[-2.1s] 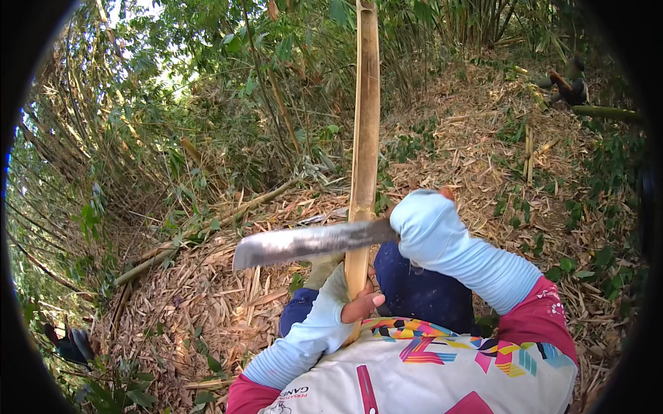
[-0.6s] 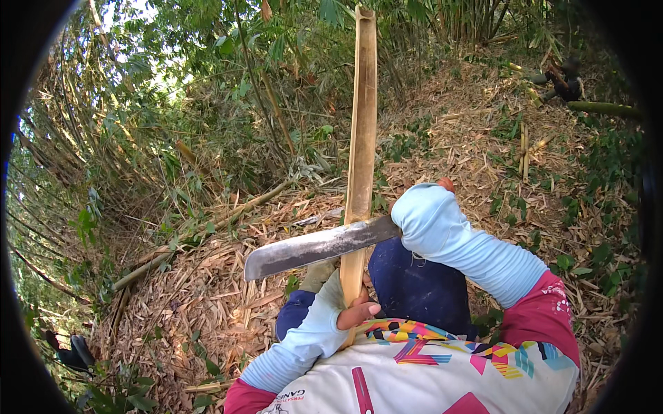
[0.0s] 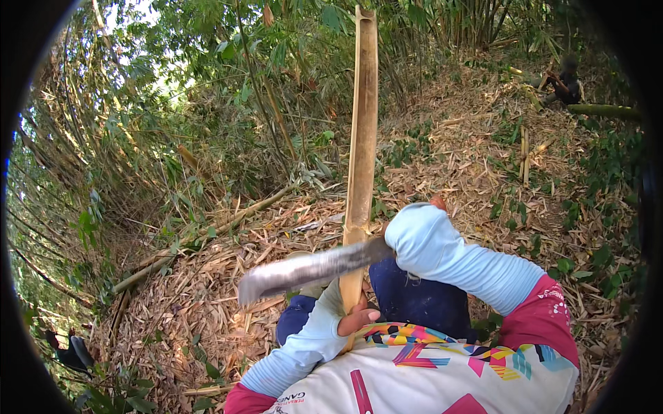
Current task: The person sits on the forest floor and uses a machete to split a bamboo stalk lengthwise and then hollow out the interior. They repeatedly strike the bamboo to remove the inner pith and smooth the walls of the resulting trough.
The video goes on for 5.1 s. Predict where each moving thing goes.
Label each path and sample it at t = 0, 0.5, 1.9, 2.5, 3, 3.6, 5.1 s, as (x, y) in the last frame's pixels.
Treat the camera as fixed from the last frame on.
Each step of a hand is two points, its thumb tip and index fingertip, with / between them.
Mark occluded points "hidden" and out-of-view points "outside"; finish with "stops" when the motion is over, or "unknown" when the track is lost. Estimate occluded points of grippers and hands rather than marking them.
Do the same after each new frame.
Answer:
split bamboo strip: (360, 174) (363, 171) (365, 155) (365, 162) (358, 154) (358, 152) (391, 158)
machete with wooden handle: (342, 260) (343, 238) hidden (470, 221) (422, 141) (346, 237) (414, 36)
left hand: (375, 313)/(362, 286) (377, 312)/(366, 288) (356, 297)/(361, 293) (363, 305)/(362, 290) (365, 302)/(356, 289) (368, 303)/(358, 287) (372, 317)/(373, 288)
right hand: (399, 218)/(411, 217) (407, 216)/(411, 215) (445, 272)/(450, 261) (461, 220)/(474, 211) (430, 190)/(438, 178) (405, 232)/(399, 218) (458, 75)/(459, 68)

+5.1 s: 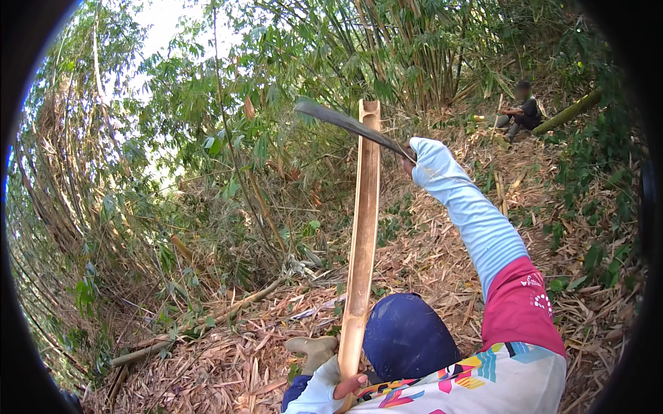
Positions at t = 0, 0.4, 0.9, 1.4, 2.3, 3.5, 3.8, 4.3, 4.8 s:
split bamboo strip: (363, 248) (381, 225) (363, 229) (344, 233) (339, 241) (326, 260) (338, 253) (348, 239) (352, 245)
machete with wooden handle: (371, 135) (416, 118) (411, 174) (325, 319) (319, 345) (319, 355) (309, 306) (316, 261) (332, 188)
left hand: (364, 380)/(362, 357) (366, 376)/(366, 362) (364, 374)/(360, 354) (358, 372)/(352, 351) (359, 371)/(350, 351) (358, 369)/(344, 348) (360, 373)/(348, 352) (367, 374)/(354, 352) (367, 374)/(354, 353)
right hand: (413, 160)/(413, 154) (416, 168)/(420, 158) (402, 234)/(410, 228) (376, 294)/(373, 288) (368, 313)/(365, 308) (364, 324)/(363, 320) (368, 296)/(362, 291) (376, 260)/(371, 249) (382, 206)/(383, 196)

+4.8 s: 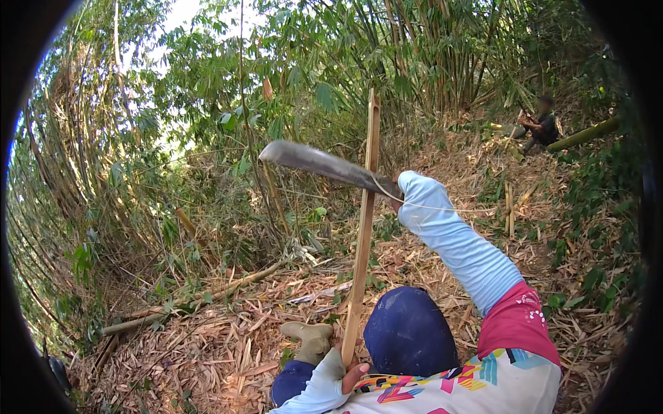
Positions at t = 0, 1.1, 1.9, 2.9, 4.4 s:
split bamboo strip: (365, 233) (338, 244) (338, 248) (366, 239) (308, 255)
machete with wooden handle: (350, 174) (328, 328) (322, 295) (349, 211) hidden
left hand: (367, 365)/(355, 343) (357, 357)/(347, 340) (357, 358)/(338, 328) (365, 364)/(348, 333) (302, 347)/(336, 340)
right hand: (398, 197)/(400, 188) (381, 310)/(377, 306) (378, 289)/(373, 282) (403, 226)/(398, 217) (456, 299)/(464, 296)

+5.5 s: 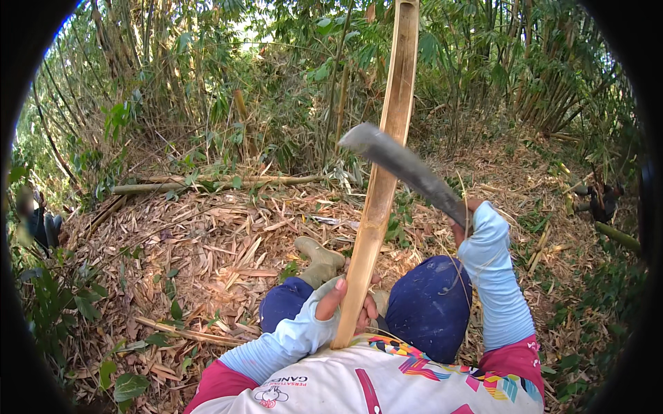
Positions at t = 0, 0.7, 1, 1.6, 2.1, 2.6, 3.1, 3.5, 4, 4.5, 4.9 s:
split bamboo strip: (383, 178) (419, 165) (421, 162) (429, 168) (424, 160) (409, 165) (337, 161) (357, 139) (394, 106) (231, 141) (312, 151)
machete with wooden handle: (423, 181) (376, 224) (377, 228) (405, 158) (396, 174) (450, 99) (445, 178) (421, 162) (369, 155) (431, 190) (475, 186)
left hand: (340, 276)/(375, 278) (357, 295)/(378, 287) (358, 296)/(378, 287) (361, 298)/(380, 290) (357, 294)/(378, 291) (353, 286)/(374, 283) (334, 273)/(347, 261) (385, 254)/(370, 235) (420, 226)/(403, 202) (279, 191)/(263, 184) (330, 232)/(315, 217)
right hand: (456, 220)/(461, 209) (448, 232)/(445, 217) (442, 223)/(445, 217) (462, 191)/(461, 181) (457, 189)/(458, 179) (483, 151)/(487, 146) (437, 212)/(441, 196) (424, 206)/(440, 166) (405, 163)/(398, 180) (442, 202)/(449, 203) (464, 218)/(476, 194)

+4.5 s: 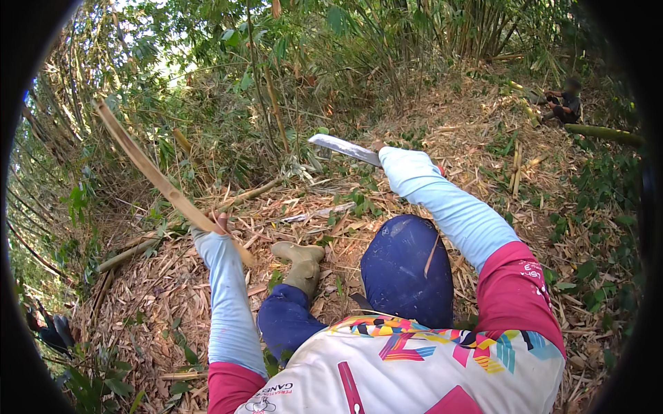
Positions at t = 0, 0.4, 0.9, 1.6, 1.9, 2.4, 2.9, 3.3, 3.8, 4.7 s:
split bamboo strip: (164, 186) (235, 164) (265, 174) (293, 164) (312, 158) (318, 165) (294, 176) (312, 157) (327, 158) (332, 152)
machete with wooden handle: (365, 155) (409, 134) (425, 168) (444, 104) (381, 101) (350, 136) (298, 150) (283, 176) (285, 199) (289, 205)
left hand: (221, 213)/(207, 213) (278, 233)/(262, 224) (297, 238)/(288, 225) (310, 254)/(318, 240) (316, 270)/(325, 258) (331, 299)/(331, 263) (310, 291)/(319, 254) (319, 289)/(320, 259) (328, 293)/(326, 262) (331, 294)/(329, 264)
right hand: (379, 163)/(390, 161) (407, 170)/(416, 141) (429, 236)/(441, 189) (416, 162)/(435, 129) (356, 159)/(366, 122) (327, 200)/(335, 157) (330, 220)/(338, 199) (334, 218)/(338, 213) (345, 224)/(341, 218) (346, 235)/(350, 228)

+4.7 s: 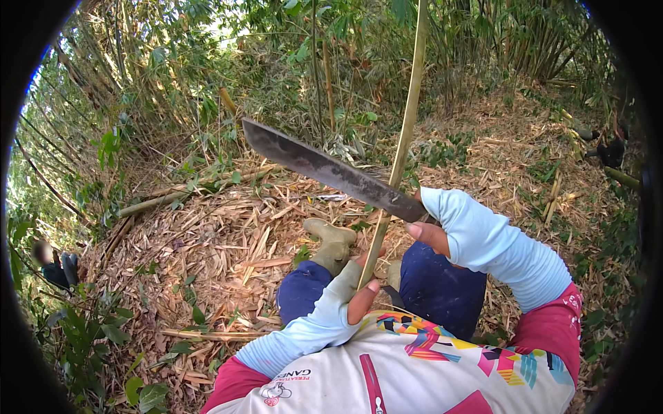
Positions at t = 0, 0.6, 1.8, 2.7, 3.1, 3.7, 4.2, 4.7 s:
split bamboo strip: (405, 140) (407, 140) (413, 140) (378, 116) (356, 113) (272, 114) (249, 123) (243, 176)
machete with wooden handle: (357, 184) (366, 172) (390, 160) (447, 143) (444, 143) (449, 147) (382, 151) (360, 199)
left hand: (376, 284)/(378, 252) (377, 281)/(379, 250) (381, 284)/(384, 251) (356, 247)/(343, 215) (321, 227)/(316, 218) (327, 234)/(318, 226) (342, 199)/(328, 188) (332, 181)/(303, 174)
right hand: (412, 227)/(415, 222) (418, 221)/(409, 214) (426, 199)/(429, 209) (474, 165)/(438, 161) (484, 176)/(439, 164) (425, 194)/(441, 155) (409, 220)/(431, 162) (405, 212)/(411, 171)

